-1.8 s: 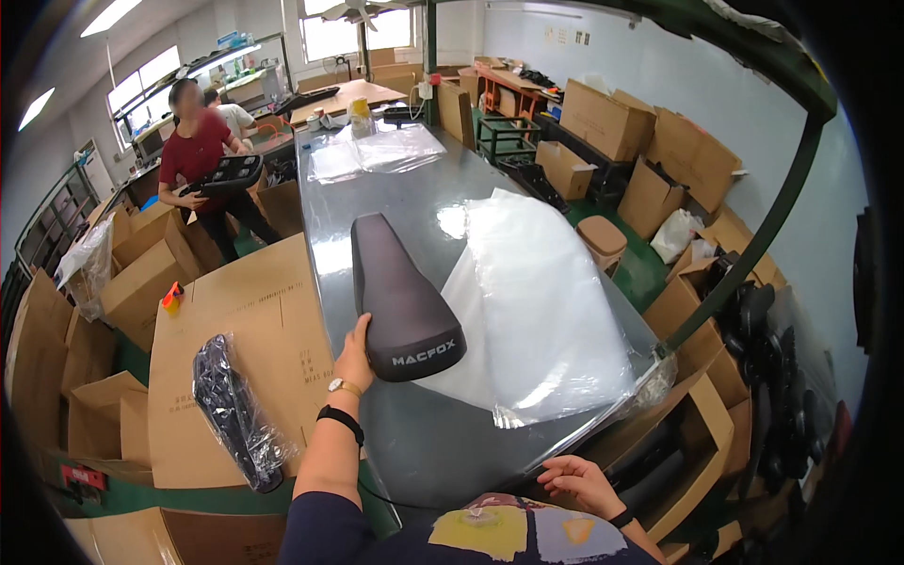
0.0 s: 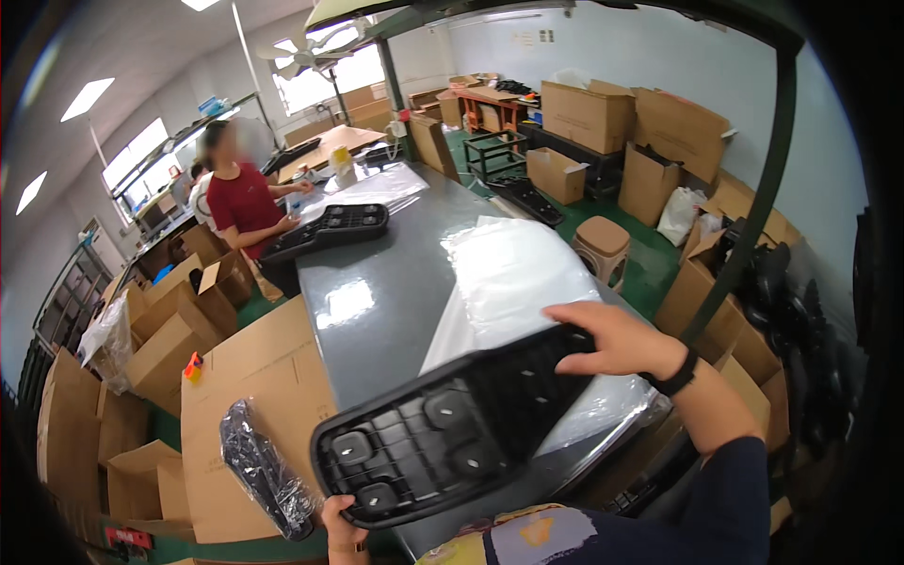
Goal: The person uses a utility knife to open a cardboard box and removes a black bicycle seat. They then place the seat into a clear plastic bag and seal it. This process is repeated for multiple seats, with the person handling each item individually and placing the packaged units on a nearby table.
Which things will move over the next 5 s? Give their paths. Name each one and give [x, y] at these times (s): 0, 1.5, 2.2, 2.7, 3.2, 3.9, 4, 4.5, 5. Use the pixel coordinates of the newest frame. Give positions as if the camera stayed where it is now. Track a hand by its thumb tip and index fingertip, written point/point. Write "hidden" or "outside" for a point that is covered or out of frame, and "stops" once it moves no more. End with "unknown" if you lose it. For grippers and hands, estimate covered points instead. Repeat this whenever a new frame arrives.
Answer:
black bicycle seat: [455, 427] [629, 451] [606, 433] [531, 408] [500, 404] stops
clear plastic bag: hidden [534, 329] [502, 338] [360, 373] [370, 419] [388, 448] [381, 449] [379, 452] [338, 414]
left hand: [344, 497]/[356, 469] [536, 389]/[521, 389] [412, 323]/[424, 338] [320, 439]/[324, 439] [459, 441]/[458, 430] [419, 459]/[419, 459] [387, 456]/[393, 457] [399, 450]/[404, 457] [368, 428]/[364, 435]
right hand: [570, 370]/[555, 317] [677, 445]/[660, 457] [660, 413]/[649, 420] [548, 365]/[554, 368] [457, 434]/[461, 427] [423, 447]/[435, 440] [428, 432]/[436, 428] [419, 368]/[413, 364] [419, 355]/[423, 346]

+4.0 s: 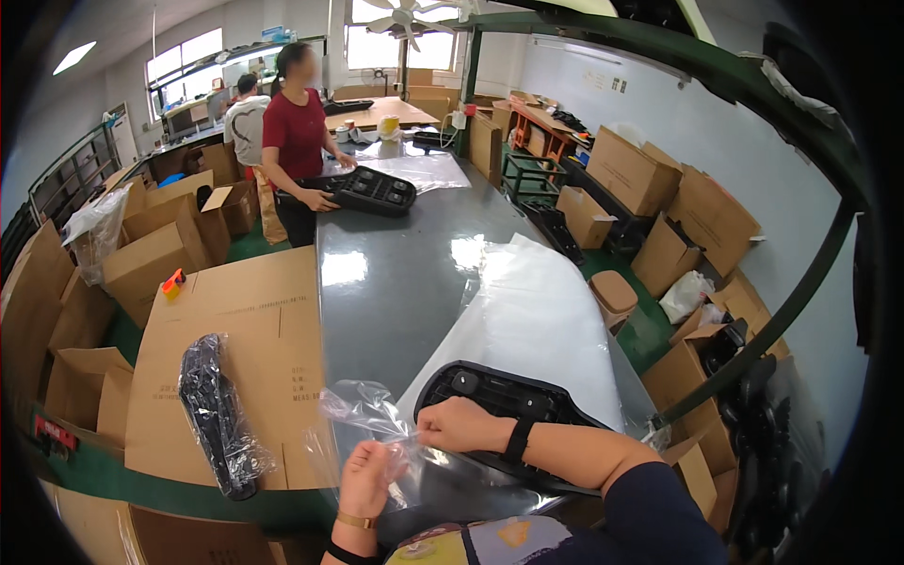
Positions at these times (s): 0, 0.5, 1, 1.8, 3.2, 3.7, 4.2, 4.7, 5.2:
black bicycle seat: [520, 412] [520, 412] [520, 412] [520, 412] [516, 417] [450, 381] [450, 374] [312, 396] [297, 387]
clear plastic bag: [370, 438] [369, 442] [330, 387] [386, 388] [452, 348] [448, 374] [437, 378] [334, 399] [331, 391]
black bicycle seat wrapped in plastic: [219, 415] [219, 415] [219, 415] [219, 415] [219, 415] [219, 415] [219, 415] [225, 419] [211, 389]
left hand: [375, 447]/[380, 450] [398, 446]/[400, 455] [355, 410]/[348, 416] [439, 432]/[426, 444] [517, 381]/[514, 371] [550, 404]/[552, 389] [370, 452]/[338, 416] [256, 490]/[265, 509] [235, 451]/[240, 450]
right hand: [426, 434]/[433, 431] [431, 365]/[426, 359] [439, 352]/[445, 344] [479, 363]/[482, 358] [570, 489]/[569, 459] [522, 458]/[519, 432] [542, 419]/[513, 403] [485, 411]/[466, 409] [443, 399]/[449, 403]

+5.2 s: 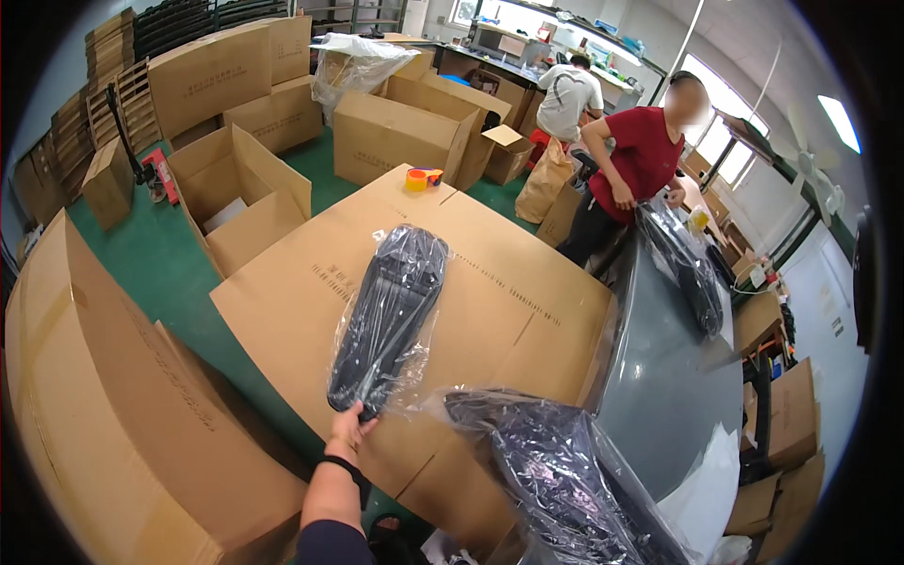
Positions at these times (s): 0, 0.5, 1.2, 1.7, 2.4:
black bicycle seat: [565, 480] [542, 480] [499, 423] [443, 360] [346, 292]
clear plastic bag: [561, 480] [535, 481] [479, 427] [431, 366] [347, 295]
black bicycle seat wrapped in plastic: [387, 322] [368, 286] [368, 286] [368, 286] hidden
left hand: [357, 401]/[360, 400] [391, 464]/[379, 416] [328, 453]/[341, 429] [349, 458]/[329, 440] [281, 331]/[290, 333]
right hand: outside [692, 540]/[684, 549] [703, 332]/[669, 377] [565, 253]/[549, 250] outside

